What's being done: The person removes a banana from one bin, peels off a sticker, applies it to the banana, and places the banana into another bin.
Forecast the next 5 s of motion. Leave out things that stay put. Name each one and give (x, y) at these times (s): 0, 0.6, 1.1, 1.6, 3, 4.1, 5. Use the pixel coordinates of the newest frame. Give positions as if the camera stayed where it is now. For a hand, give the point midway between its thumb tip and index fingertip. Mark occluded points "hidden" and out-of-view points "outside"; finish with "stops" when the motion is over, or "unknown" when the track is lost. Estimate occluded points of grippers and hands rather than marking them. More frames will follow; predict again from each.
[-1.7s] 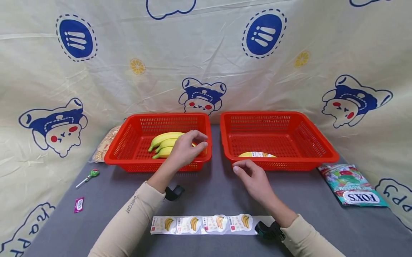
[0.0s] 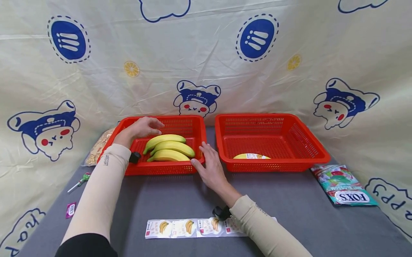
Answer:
yellow banana: (169, 155) (169, 155) (169, 155) (168, 152) (168, 113) (183, 189) (195, 190)
left hand: (170, 130) (175, 140) (172, 138) (174, 154) (161, 116) (177, 190) (195, 189)

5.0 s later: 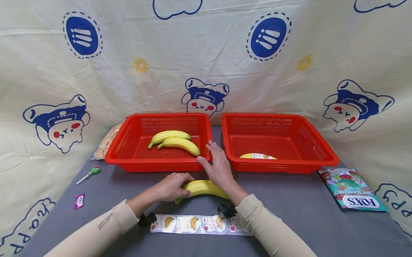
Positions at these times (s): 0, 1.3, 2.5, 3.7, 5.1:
left hand: (201, 187) (210, 185) (227, 223) stops

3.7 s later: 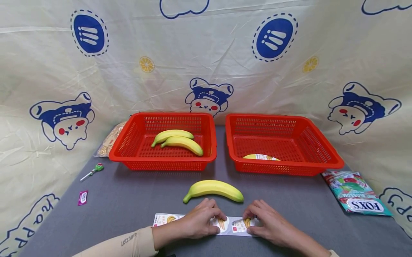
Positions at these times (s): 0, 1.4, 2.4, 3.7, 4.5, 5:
white banana sticker: (241, 225) (241, 225) (242, 224) (256, 209) (228, 189) (219, 187)
left hand: (230, 224) (229, 223) (229, 223) (226, 210) (222, 184) (218, 185)
right hand: (251, 223) (251, 217) (254, 221) (263, 206) (237, 188) (231, 188)

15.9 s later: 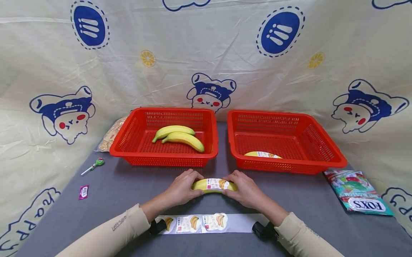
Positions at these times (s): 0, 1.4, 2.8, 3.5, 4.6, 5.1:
yellow banana: (214, 185) (216, 187) (250, 154) (271, 135) (265, 149) (267, 149)
white banana sticker: (218, 184) (218, 186) (249, 152) (270, 133) (264, 147) (265, 147)
left hand: (211, 185) (211, 186) (238, 154) (261, 136) (260, 148) (259, 147)
right hand: (229, 185) (292, 163) (300, 164) stops

